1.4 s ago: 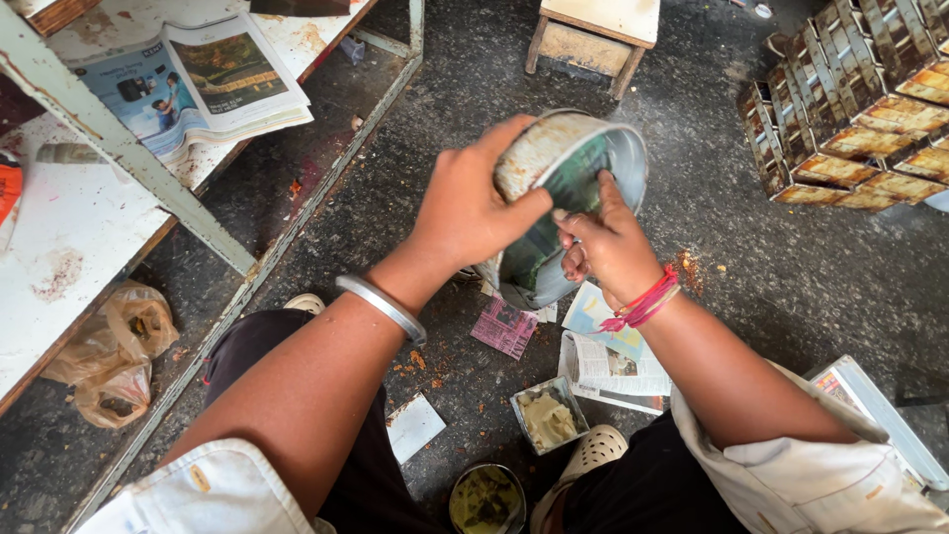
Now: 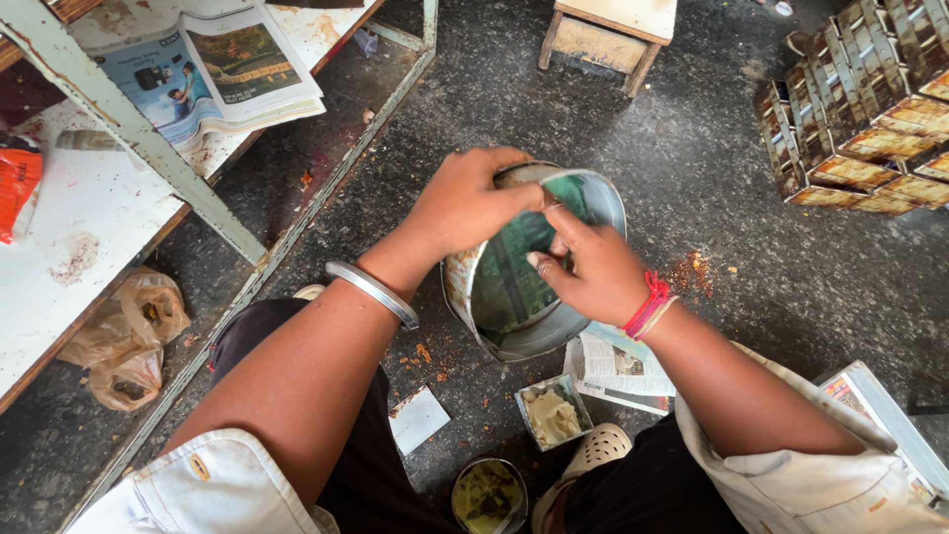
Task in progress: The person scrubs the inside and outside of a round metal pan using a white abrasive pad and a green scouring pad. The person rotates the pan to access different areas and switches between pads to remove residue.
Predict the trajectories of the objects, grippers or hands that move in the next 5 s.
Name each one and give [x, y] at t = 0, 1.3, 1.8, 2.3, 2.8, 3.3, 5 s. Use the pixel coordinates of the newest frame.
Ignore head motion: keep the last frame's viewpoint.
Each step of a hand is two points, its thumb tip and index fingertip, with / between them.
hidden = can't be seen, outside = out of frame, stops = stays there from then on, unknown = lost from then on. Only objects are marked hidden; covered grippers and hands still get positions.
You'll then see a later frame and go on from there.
round metal pan with green lining: [535, 261] [529, 226] [529, 220] [525, 217] [523, 210] [513, 209] outside
left hand: [535, 197]/[524, 163] [518, 172]/[505, 133] [512, 164]/[500, 125] [509, 160]/[495, 124] [504, 159]/[490, 119] [498, 156]/[479, 116] unknown
right hand: [535, 262]/[538, 205] [552, 251]/[530, 185] [561, 251]/[532, 190] [546, 304]/[497, 262] [548, 309]/[494, 275] [568, 293]/[521, 249] outside

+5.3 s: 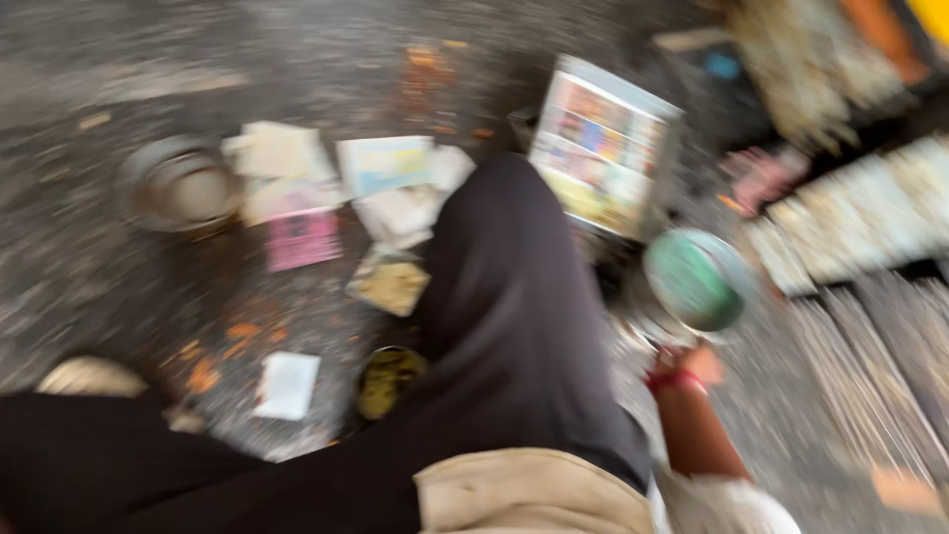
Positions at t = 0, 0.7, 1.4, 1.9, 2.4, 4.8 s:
small rusty round metal pan: [190, 188] [190, 188] [207, 176] [231, 210] outside [40, 221]
right hand: [735, 323]/[721, 339] [219, 166]/[195, 152] [236, 236]/[220, 231] [244, 242]/[239, 237] [105, 160]/[87, 163] [315, 405]/[306, 339]

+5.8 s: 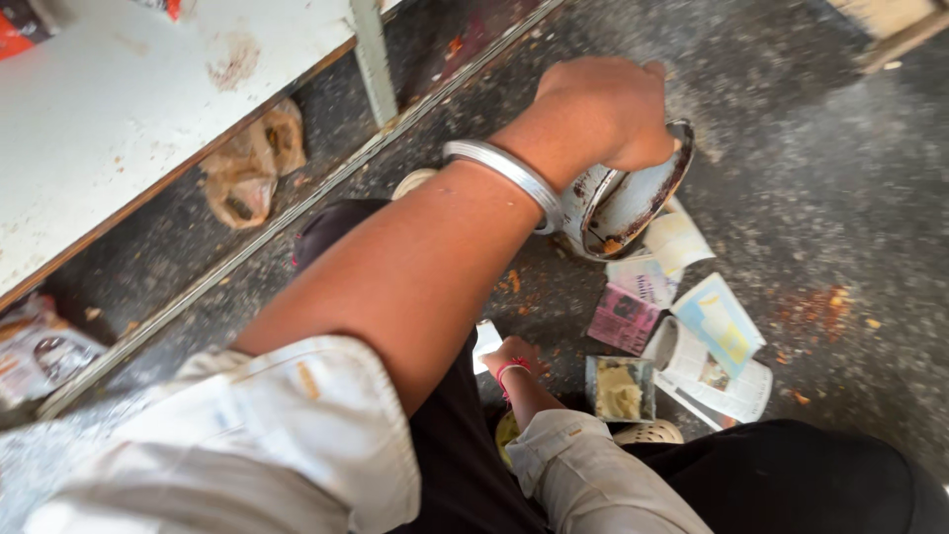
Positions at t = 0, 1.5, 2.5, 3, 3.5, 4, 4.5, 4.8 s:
small rusty round metal pan: [626, 193] [647, 283] [637, 291] [637, 289] [634, 298] [625, 287] [630, 282] [630, 272]
flat white rectangular scraper: [486, 344] [858, 285] [846, 333] [847, 329] [803, 316] [811, 336] [811, 341] [796, 346]
left hand: [651, 136]/[648, 70] [720, 232]/[676, 222] [718, 246]/[680, 233] [718, 249]/[674, 238] [705, 256]/[673, 256] [706, 255]/[664, 245] [712, 252]/[664, 239] [710, 244]/[664, 220]
right hand: [481, 357]/[507, 344] [803, 289]/[799, 255] [779, 326]/[753, 282] [753, 330]/[745, 292] [744, 315]/[730, 268] [734, 323]/[723, 278] [738, 324]/[732, 275] [736, 324]/[732, 272]

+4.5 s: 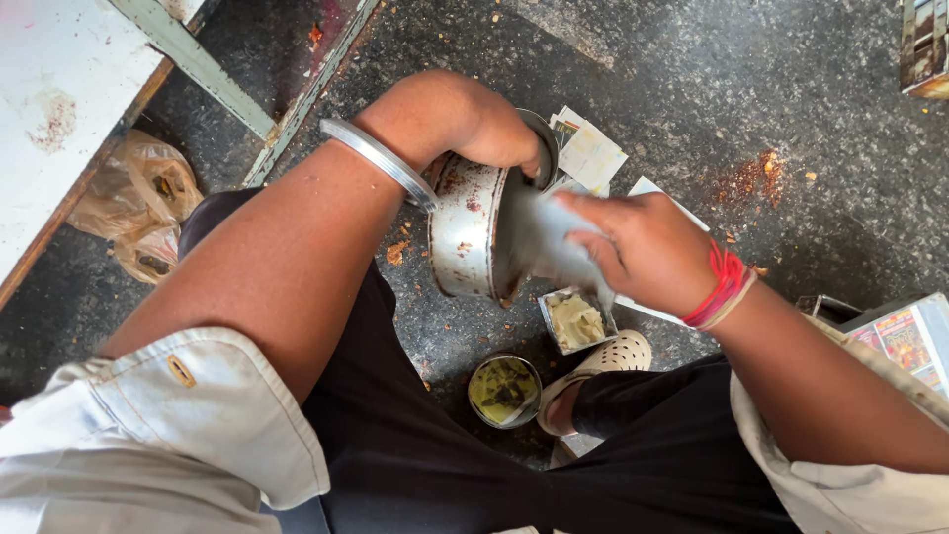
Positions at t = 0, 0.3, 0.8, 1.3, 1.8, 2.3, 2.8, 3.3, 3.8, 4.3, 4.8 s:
small rusty round metal pan: [479, 228] [477, 219] [544, 162] [586, 164] [580, 161] [562, 155] [566, 151] [566, 150] [567, 159] [564, 169] [569, 166]
flat white rectangular scraper: [556, 237] [557, 246] [594, 190] [577, 231] [552, 233] [573, 216] [555, 231] [561, 221] [572, 212] [568, 223] [559, 230]
left hand: [536, 175]/[503, 176] [533, 167]/[499, 157] [561, 119]/[587, 82] [605, 162]/[622, 109] [591, 165]/[605, 114] [578, 154]/[592, 102] [574, 156]/[589, 104] [580, 155]/[594, 105] [571, 159]/[587, 116] [567, 149]/[573, 138] [566, 151]/[564, 139]
right hand: [575, 238]/[555, 192] [578, 238]/[560, 189] [614, 205]/[623, 153] [584, 207]/[596, 188] [559, 207]/[573, 189] [576, 213]/[592, 178] [557, 220]/[568, 203] [569, 216]/[587, 187] [572, 211]/[592, 194] [575, 222]/[595, 204] [560, 220]/[579, 199]

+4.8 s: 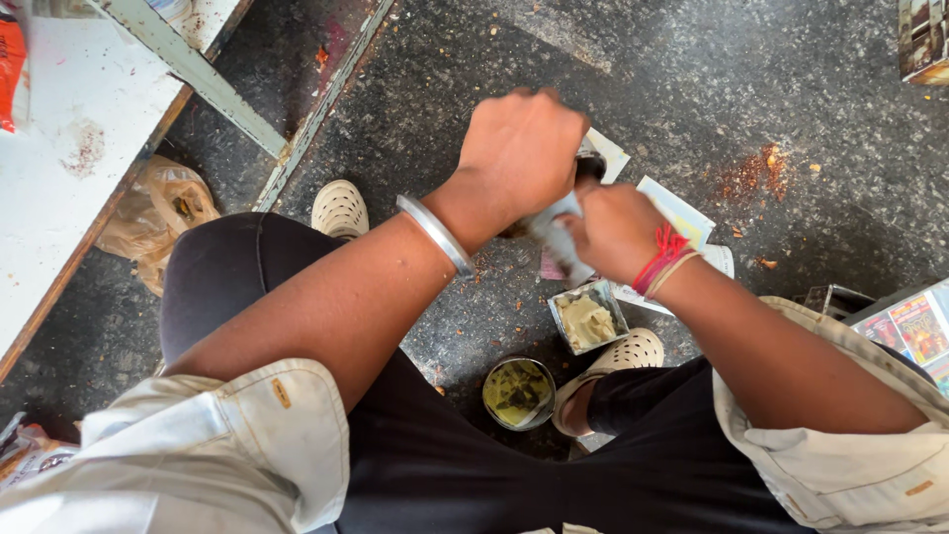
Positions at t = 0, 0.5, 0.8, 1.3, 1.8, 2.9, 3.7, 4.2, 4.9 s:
small rusty round metal pan: [566, 169] [560, 167] [553, 173] [548, 171] [553, 161] [563, 160] [561, 145] stops
flat white rectangular scraper: [560, 231] [560, 241] [564, 222] [539, 245] [545, 238] [556, 228] [568, 201] [562, 214] [546, 227]
left hand: [562, 154]/[560, 143] [563, 161]/[561, 140] [558, 159]/[557, 141] [544, 166]/[548, 145] [554, 163]/[552, 136] [559, 153]/[561, 123] [562, 137]/[564, 98] [561, 143]/[568, 100] [558, 143]/[555, 106]
right hand: [561, 222]/[579, 201] [560, 229]/[562, 207] [569, 215]/[585, 200] [542, 228]/[546, 216] [548, 217]/[544, 199] [559, 215]/[559, 196] [561, 213]/[568, 182] [560, 215]/[570, 194] [551, 224]/[559, 197]

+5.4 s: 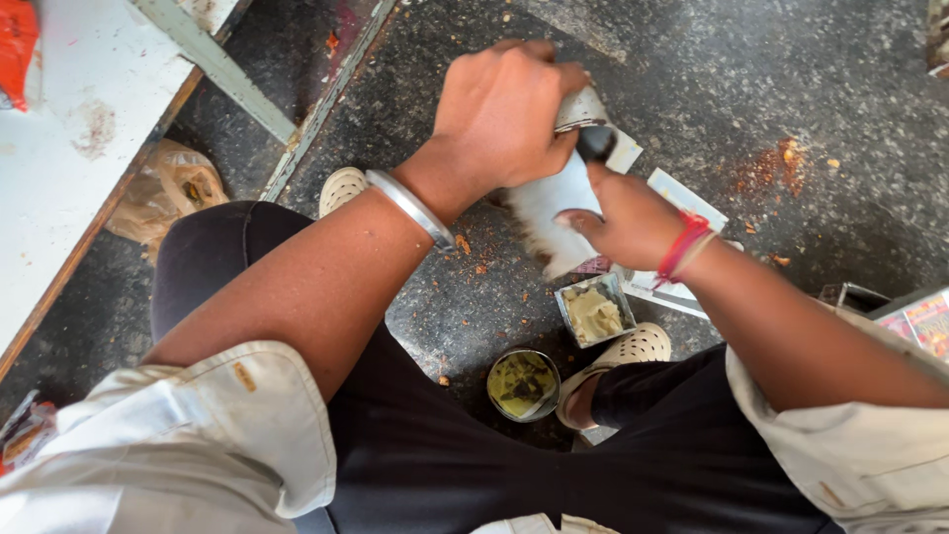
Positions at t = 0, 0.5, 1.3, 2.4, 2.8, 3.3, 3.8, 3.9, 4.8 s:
small rusty round metal pan: [571, 131] [540, 116] [656, 60] [685, 53] [681, 59] [690, 42] [668, 55] [654, 77] [669, 37]
flat white rectangular scraper: [558, 215] [667, 115] [649, 42] [682, 25] [696, 14] [667, 33] [667, 7] [624, 58] [648, 10]
left hand: [569, 135]/[565, 95] [522, 71]/[505, 37] [602, 80]/outside [630, 52]/outside [618, 46]/outside outside outside outside outside
right hand: [553, 222]/[557, 188] [665, 128]/[668, 100] [658, 54]/outside [694, 32]/outside [713, 24]/outside [660, 38]/outside [662, 28]/outside [632, 61]/[671, 12] [647, 30]/outside

